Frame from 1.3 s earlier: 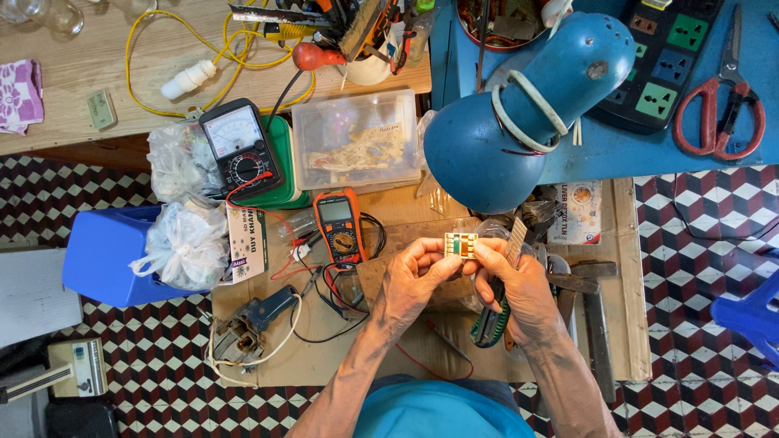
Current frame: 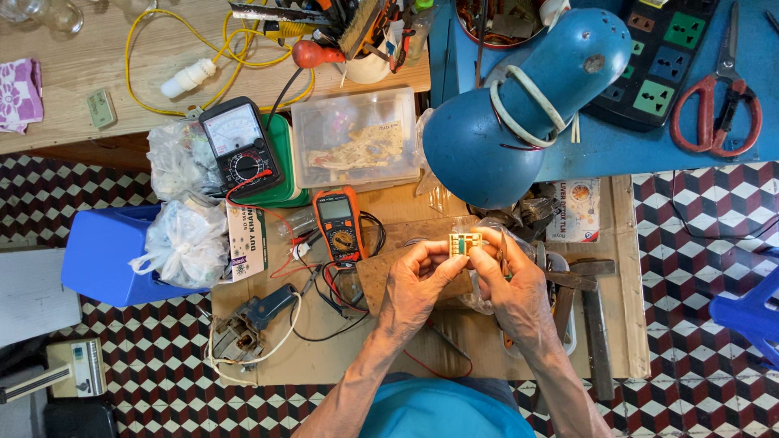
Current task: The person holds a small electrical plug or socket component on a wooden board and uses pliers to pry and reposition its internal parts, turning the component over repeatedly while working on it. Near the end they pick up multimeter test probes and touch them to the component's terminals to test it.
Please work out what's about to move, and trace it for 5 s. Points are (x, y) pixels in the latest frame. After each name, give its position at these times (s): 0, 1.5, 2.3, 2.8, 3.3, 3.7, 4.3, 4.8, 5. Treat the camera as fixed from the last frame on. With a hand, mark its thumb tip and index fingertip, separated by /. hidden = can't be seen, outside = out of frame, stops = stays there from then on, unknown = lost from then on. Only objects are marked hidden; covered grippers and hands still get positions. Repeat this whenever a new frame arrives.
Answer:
small cream and green socket component: (464, 245) (455, 251) (419, 282) (407, 291) stops
green and black utility knife: (503, 277) (500, 295) (493, 323) (537, 330) (524, 317) stops
left hand: (457, 262)/(459, 249) (452, 257)/(451, 247) (417, 278)/(414, 276) (399, 265)/(403, 254) (353, 310)/(356, 311) (352, 238)/(343, 235) (365, 222)/(358, 227) (359, 221)/(355, 217) (357, 221)/(351, 229)
right hand: (480, 251)/(474, 234) (475, 261)/(467, 240) (460, 291)/(459, 268) (533, 297)/(529, 279) (549, 273)/(555, 271) (519, 352)/(526, 343) (485, 366)/(496, 344) (500, 356)/(512, 332) (499, 357)/(510, 334)

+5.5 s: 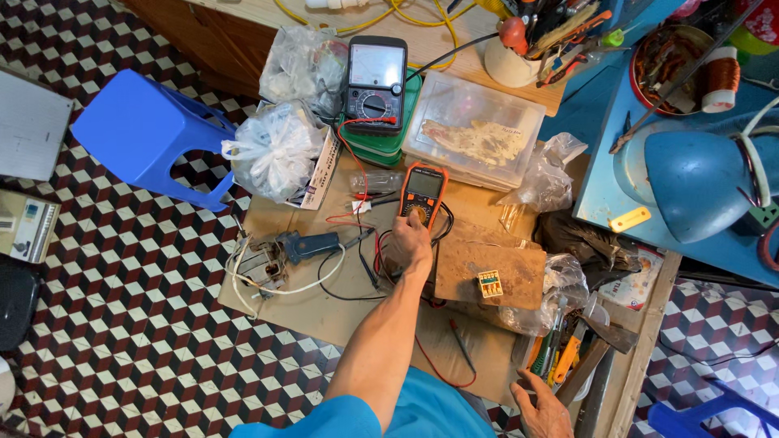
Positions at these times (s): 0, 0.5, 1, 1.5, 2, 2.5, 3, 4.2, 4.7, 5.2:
red-tipped multimeter probe: (461, 343) (461, 343) (461, 343) (461, 343) (461, 343) (461, 343) (458, 356) hidden (495, 356) (483, 335)
black-tipped multimeter probe: (357, 240) (357, 240) (357, 240) (357, 240) (357, 240) (357, 240) (357, 240) (335, 253) (441, 315) (441, 321)
left hand: (415, 197)/(410, 213) (415, 202)/(423, 217) (418, 203)/(425, 213) (417, 202)/(426, 214) (410, 203)/(421, 216) (407, 314)/(400, 304) (367, 285)/(364, 285) (348, 257)/(347, 247) (442, 324)/(468, 301) (444, 330)/(468, 305)
right hand: (504, 373)/(514, 355) (505, 372)/(516, 356) (502, 373)/(514, 357) (501, 376)/(511, 359) (505, 381)/(516, 365) (470, 364)/(477, 352) (454, 349)/(462, 344) outside (497, 352)/(501, 318) (484, 333)/(486, 300)

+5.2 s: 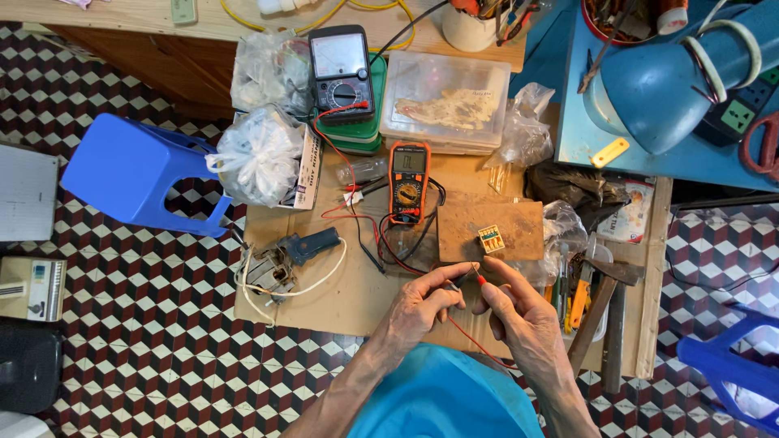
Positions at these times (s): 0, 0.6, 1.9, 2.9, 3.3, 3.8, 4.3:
red-tipped multimeter probe: (488, 290) (471, 285) (454, 287) (536, 293) (558, 288) (543, 261) (540, 263)
black-tipped multimeter probe: (448, 287) (443, 282) (436, 289) (408, 326) (388, 253) (423, 239) (428, 259)
left hand: (452, 295)/(471, 268) (450, 270)/(459, 270) (444, 270)/(450, 272) (400, 313)/(426, 292) (420, 242)/(418, 226) (457, 230)/(457, 224) (460, 247)/(461, 235)
right hand: (491, 292)/(488, 261) (474, 285)/(468, 261) (460, 289)/(446, 275) (534, 288)/(548, 273) (536, 274)/(536, 261) (521, 243)/(518, 233) (515, 243)/(514, 231)

